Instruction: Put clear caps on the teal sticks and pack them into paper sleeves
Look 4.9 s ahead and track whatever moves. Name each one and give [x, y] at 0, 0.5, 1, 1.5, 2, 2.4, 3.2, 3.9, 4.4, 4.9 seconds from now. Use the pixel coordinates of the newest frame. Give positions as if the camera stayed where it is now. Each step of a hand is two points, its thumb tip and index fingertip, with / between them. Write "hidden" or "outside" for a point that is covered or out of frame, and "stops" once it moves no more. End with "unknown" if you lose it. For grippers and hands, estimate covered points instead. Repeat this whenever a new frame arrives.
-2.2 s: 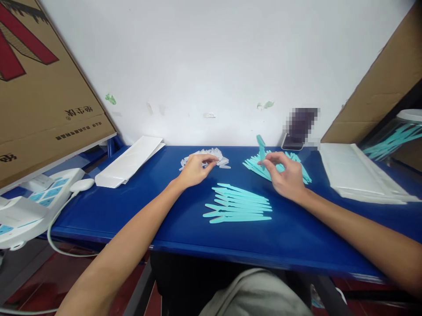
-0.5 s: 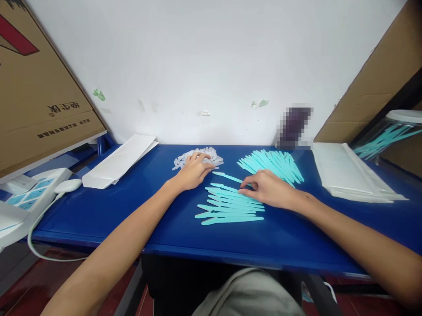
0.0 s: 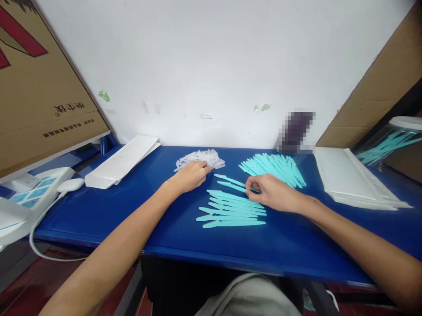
teal stick: [236, 187] [240, 171] [237, 174] [237, 174] [235, 176] [232, 179] [232, 179] [232, 179] [232, 179] hidden
teal stick: hidden [231, 196] [231, 196] [231, 196] [231, 196] [231, 196] [238, 173] [236, 170] [236, 170] [236, 179]
clear plastic cap: hidden [207, 158] [208, 158] [209, 158] [220, 171] [220, 174] hidden hidden hidden hidden
clear plastic cap: hidden hidden hidden hidden hidden hidden hidden [214, 161] [215, 161] [221, 175]
left hand: [204, 174]/[212, 172] [213, 157]/[209, 158] [214, 155]/[208, 161] [214, 154]/[206, 164] [217, 163]/[219, 164] [212, 171]/[220, 167] [208, 163]/[209, 167] [211, 162]/[213, 162] [211, 162]/[213, 162] [220, 169]/[222, 166]
right hand: [248, 193]/[252, 197] [249, 178]/[250, 181] [246, 181]/[247, 185] [248, 180]/[249, 185] [245, 181]/[247, 187] [242, 193]/[241, 195] [248, 183]/[253, 188] [250, 175]/[250, 180] [250, 175]/[250, 179] [247, 181]/[248, 185]

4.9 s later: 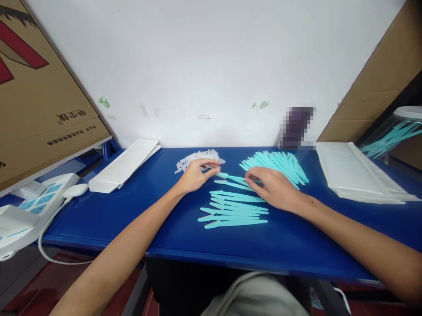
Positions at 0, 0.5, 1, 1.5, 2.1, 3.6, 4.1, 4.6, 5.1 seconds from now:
teal stick: hidden [231, 195] [235, 193] [236, 176] [237, 173] hidden hidden hidden hidden
teal stick: hidden hidden hidden [235, 199] [235, 199] [234, 184] [235, 177] [236, 181] hidden
left hand: [220, 169]/[222, 166] [212, 173]/[214, 174] [209, 163]/[212, 164] [208, 162]/[214, 163] [208, 163]/[214, 164] [208, 169]/[212, 170] [213, 166]/[218, 169] [225, 174]/[228, 175] [208, 171]/[212, 164]
right hand: [248, 179]/[249, 184] [242, 195]/[243, 197] [246, 198]/[250, 200] [247, 183]/[250, 187] [248, 178]/[251, 183] [242, 192]/[249, 197] [246, 183]/[250, 188] [245, 183]/[247, 186] [241, 203]/[242, 201]

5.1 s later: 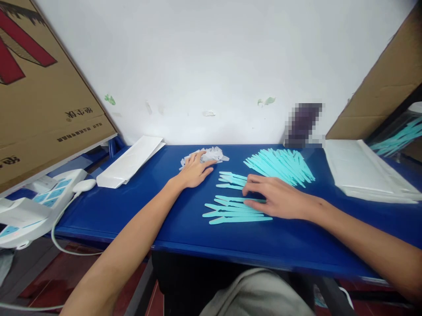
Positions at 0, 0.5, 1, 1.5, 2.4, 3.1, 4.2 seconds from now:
teal stick: [237, 199] [239, 197] [242, 200] [243, 187] [242, 178] [241, 178] hidden
teal stick: hidden hidden hidden [241, 205] [241, 205] [241, 205] [238, 197]
clear plastic cap: hidden hidden hidden [219, 164] [226, 169] [230, 174] hidden
left hand: [211, 168]/[216, 161] [212, 171]/[210, 171] [207, 170]/[209, 170] [220, 163]/[218, 162] [227, 169]/[224, 166] [233, 176]/[232, 175] [212, 171]/[214, 172]
right hand: [245, 200]/[246, 198] [253, 198]/[253, 201] [254, 202]/[252, 201] [255, 197]/[260, 200] [256, 190]/[262, 193] [251, 186]/[253, 191] [251, 200]/[252, 204]

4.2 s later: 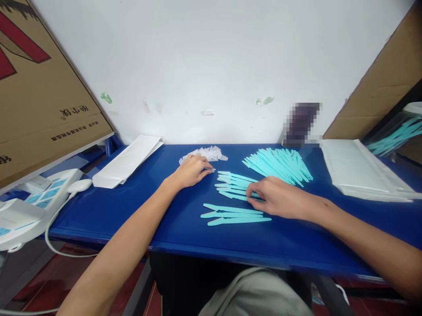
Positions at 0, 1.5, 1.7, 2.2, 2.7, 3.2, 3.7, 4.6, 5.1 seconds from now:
teal stick: [237, 197] [242, 174] [239, 173] [239, 178] hidden hidden hidden hidden hidden
teal stick: [233, 209] [233, 209] [233, 209] [233, 209] [233, 209] [232, 204] [238, 174] [236, 174] [237, 177]
clear plastic cap: hidden hidden hidden hidden hidden hidden [207, 148] [219, 161] [222, 171]
left hand: [211, 171]/[213, 171] [223, 165]/[222, 162] [221, 163]/[219, 160] [233, 180]/[232, 176] [210, 170]/[211, 170] [213, 164]/[219, 161] [209, 151]/[209, 146] [218, 160]/[215, 158] [209, 166]/[213, 159]
right hand: [250, 200]/[251, 203] [254, 180]/[255, 185] [253, 181]/[255, 186] [253, 184]/[253, 186] [247, 187]/[251, 186] [246, 206]/[246, 208] [256, 188]/[260, 190] [253, 187]/[255, 189] [250, 186]/[254, 189]

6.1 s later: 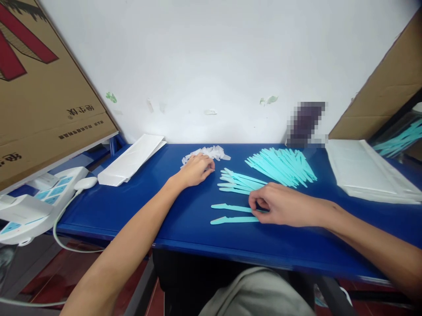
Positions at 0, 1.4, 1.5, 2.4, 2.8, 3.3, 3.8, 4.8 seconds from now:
teal stick: [237, 208] [242, 173] [242, 173] hidden hidden hidden hidden hidden
teal stick: [241, 219] [241, 219] [241, 219] [241, 219] [250, 193] [245, 173] [243, 171] [248, 184]
left hand: [213, 169]/[212, 171] [222, 158]/[219, 158] [225, 162]/[222, 161] [209, 168]/[208, 170] [219, 153]/[219, 149] [219, 151]/[220, 152] [221, 156]/[221, 153] [234, 195]/[237, 167]
right hand: [257, 216]/[258, 215] [257, 187]/[268, 192] [255, 186]/[263, 192] [254, 220]/[260, 222] [252, 197]/[259, 203] [249, 181]/[255, 186] [250, 178]/[256, 184] [253, 180]/[258, 186]

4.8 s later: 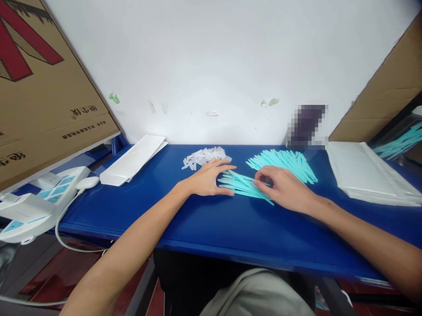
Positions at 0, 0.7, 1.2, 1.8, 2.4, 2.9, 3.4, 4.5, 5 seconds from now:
bunch of capped teal sticks: [243, 184] [239, 184] [238, 196] [240, 188] [264, 169] [267, 172] [265, 172] hidden hidden
white paper sleeve: [133, 160] [133, 160] [137, 155] [121, 113] [174, 181] [180, 199] [184, 201] [214, 197] hidden
left hand: [234, 195]/[238, 168] [186, 144]/[186, 141] [153, 157]/[134, 147] [129, 105]/[129, 106] [174, 170]/[190, 165] [179, 188]/[191, 183] [187, 190]/[193, 184] [220, 175]/[238, 159] [369, 251]/[378, 249]
right hand: [254, 181]/[258, 186] [243, 196]/[248, 188] [243, 197]/[237, 190] [245, 198]/[251, 195] [241, 167]/[256, 184] [241, 174]/[255, 182] [246, 179]/[255, 189] [244, 174]/[240, 169] unknown

